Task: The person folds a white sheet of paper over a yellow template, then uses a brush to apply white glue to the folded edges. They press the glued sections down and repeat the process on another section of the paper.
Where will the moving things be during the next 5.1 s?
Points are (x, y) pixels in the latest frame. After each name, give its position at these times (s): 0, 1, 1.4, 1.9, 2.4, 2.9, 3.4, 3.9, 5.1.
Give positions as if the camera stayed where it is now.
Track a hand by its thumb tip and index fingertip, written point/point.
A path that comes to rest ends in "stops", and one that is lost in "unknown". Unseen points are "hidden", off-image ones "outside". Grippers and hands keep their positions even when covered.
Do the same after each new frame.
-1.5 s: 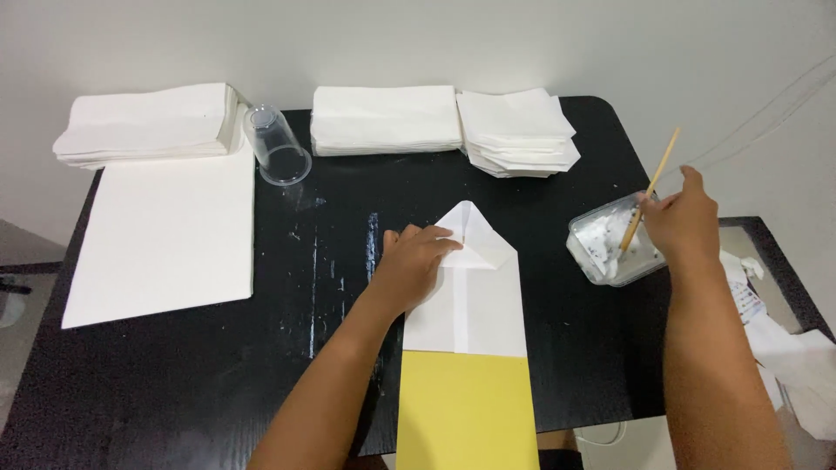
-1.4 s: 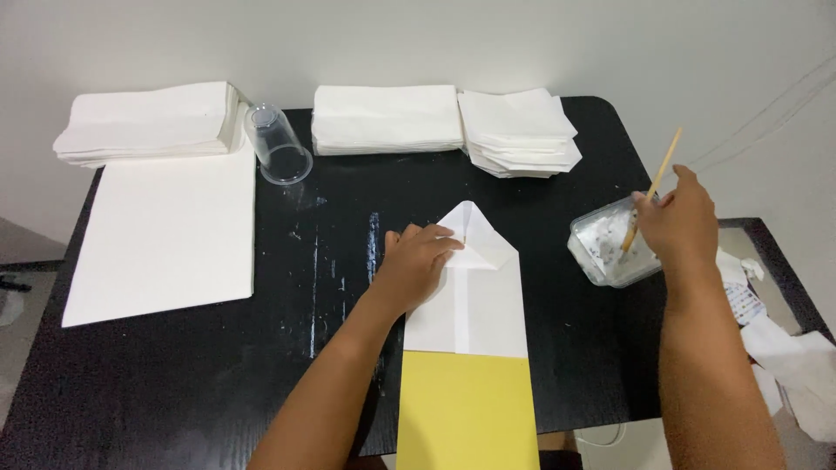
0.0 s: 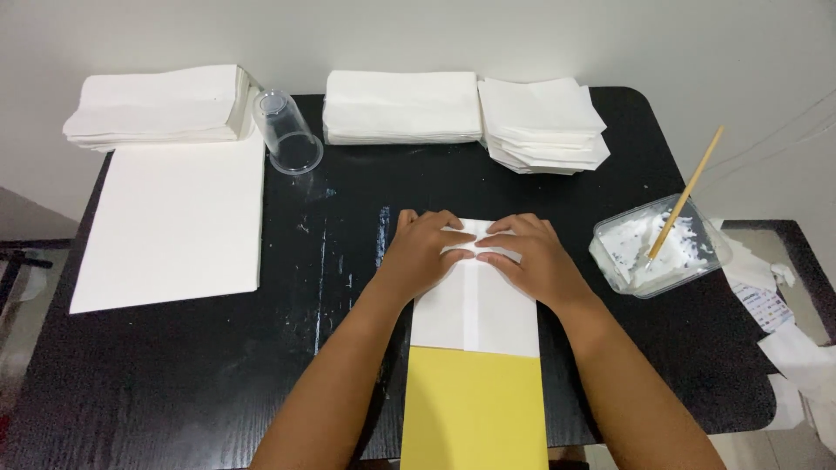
folded white paper bag: (474, 287) (477, 290) (477, 286) (476, 287) (475, 288) (476, 286) (477, 287) (485, 310) (584, 177)
yellow cardboard template: (474, 369) (474, 369) (474, 369) (474, 369) (474, 369) (474, 369) (474, 369) (486, 395) (456, 176)
left hand: (470, 254)/(473, 241) (468, 253)/(465, 227) (470, 261)/(481, 242) (457, 262)/(460, 255) (447, 249)/(437, 237) (452, 258)/(448, 233) (459, 254)/(461, 245) (458, 246)/(459, 242) (369, 201)/(367, 168)
right hand: (484, 258)/(479, 249) (491, 256)/(484, 243) (497, 254)/(490, 233) (494, 259)/(488, 235) (493, 257)/(490, 230) (493, 256)/(491, 239) (488, 254)/(484, 246) (480, 267)/(489, 237) (650, 184)/(654, 165)

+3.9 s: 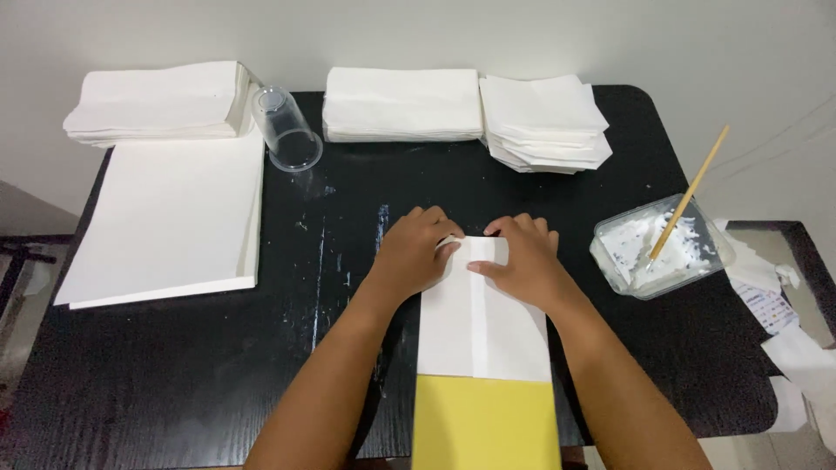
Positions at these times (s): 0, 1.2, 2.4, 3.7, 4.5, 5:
folded white paper bag: (482, 309) (571, 176) (576, 173) (567, 116) (545, 102) (545, 102)
yellow cardboard template: (483, 394) (456, 175) (440, 170) (371, 89) (512, 301) (491, 341)
left hand: (456, 244)/(457, 240) (365, 200)/(363, 165) (335, 180)/(329, 170) (250, 161)/(238, 143) (256, 188)/(345, 163) (223, 299)/(212, 252)
right hand: (478, 266)/(487, 235) (650, 183)/(655, 164) (660, 186)/(657, 196) (540, 144)/(564, 129) (584, 213)/(578, 200) (529, 265)/(531, 248)

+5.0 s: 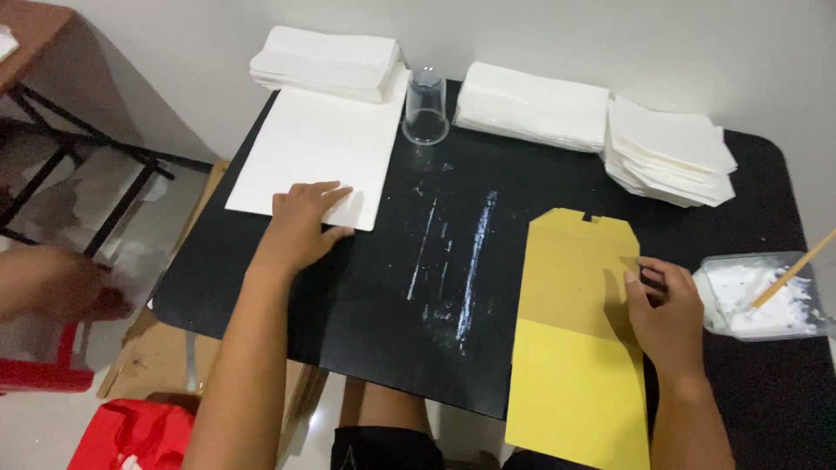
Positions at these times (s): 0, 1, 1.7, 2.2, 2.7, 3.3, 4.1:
yellow cardboard template: (580, 333) (499, 215) stops
white paper sheet: (320, 154) (310, 149) (301, 144) (299, 137) (303, 141) (303, 137) (282, 145)
left hand: (351, 232)/(353, 191) (331, 207)/(331, 170) (329, 210)/(329, 184) (312, 198)/(312, 181) (311, 196)/(313, 189) (295, 185)/(298, 174) (176, 187)/(163, 186)
right hand: (634, 275)/(637, 261) (408, 186)/(401, 170) (360, 188)/(361, 173) (353, 156)/(349, 141) (366, 105)/(338, 80) (354, 79)/(351, 93) (345, 210)/(317, 155)

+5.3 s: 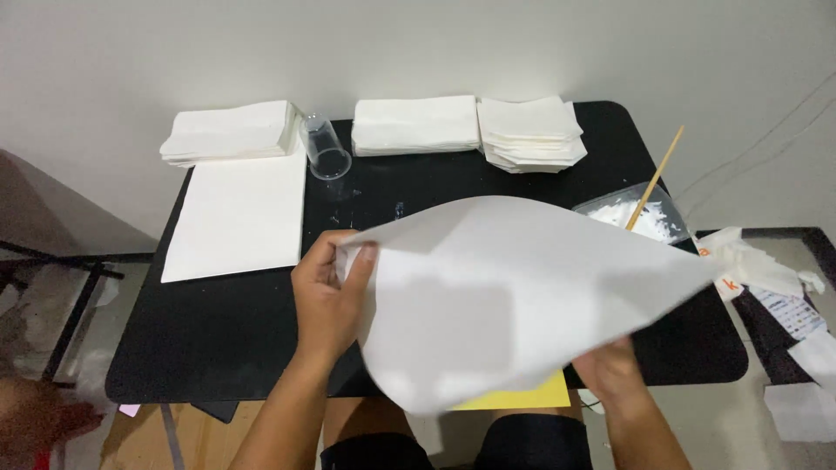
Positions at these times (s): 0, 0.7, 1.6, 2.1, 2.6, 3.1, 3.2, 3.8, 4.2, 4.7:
yellow cardboard template: (522, 396) (522, 396) (407, 351) (373, 338) (449, 323) (453, 305) (454, 304) (459, 304) stops
white paper sheet: (509, 294) (528, 281) (483, 237) (519, 275) (439, 266) (447, 249) (446, 250) (449, 246) stops
left hand: (370, 248)/(371, 245) (424, 335)/(403, 318) unknown
right hand: (586, 324)/(594, 288) (602, 283)/(599, 272) (562, 238)/(572, 231) (526, 248)/(534, 244) (523, 256)/(522, 227) (513, 239)/(505, 214) (512, 238)/(505, 213) (512, 241)/(511, 212) (509, 240)/(510, 212) (504, 237)/(509, 213)

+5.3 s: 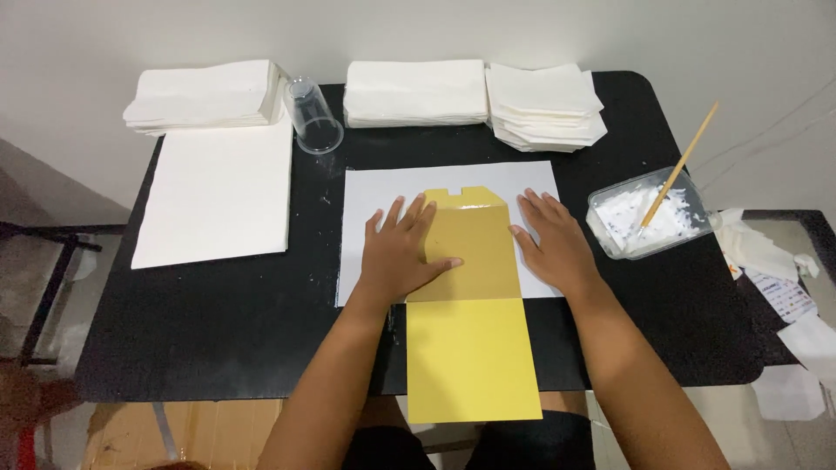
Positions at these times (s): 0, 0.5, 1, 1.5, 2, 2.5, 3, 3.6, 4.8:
yellow cardboard template: (468, 299) (467, 298) (466, 298) (459, 302) (450, 307) (452, 308) (459, 320) stops
white paper sheet: (451, 234) (451, 234) (451, 233) (452, 233) (422, 235) stops
left hand: (458, 262)/(435, 206) (459, 261)/(435, 207) (459, 262)/(433, 208) (458, 262)/(433, 208) (458, 263)/(431, 209) (442, 241)/(431, 203) (490, 211)/(495, 194) (482, 225)/(482, 196) (490, 266)/(501, 232)
right hand: (514, 224)/(518, 199) (514, 224)/(519, 198) (516, 222)/(541, 194) (539, 222)/(582, 198) (473, 240)/(478, 235) (460, 249)/(458, 243) (466, 273)/(460, 268) (476, 304)/(505, 264) (480, 303)/(503, 271)

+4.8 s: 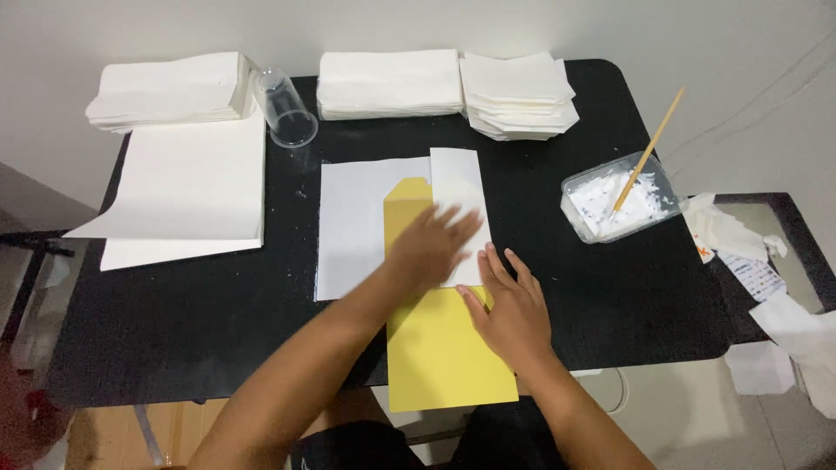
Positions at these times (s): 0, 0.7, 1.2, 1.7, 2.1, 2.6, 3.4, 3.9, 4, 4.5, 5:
right hand: (459, 292)/(481, 259) (468, 292)/(485, 261) (473, 294)/(479, 260) (468, 292)/(480, 258) (479, 276)/(481, 262) (437, 187)/(451, 163) (436, 182)/(454, 156) stops

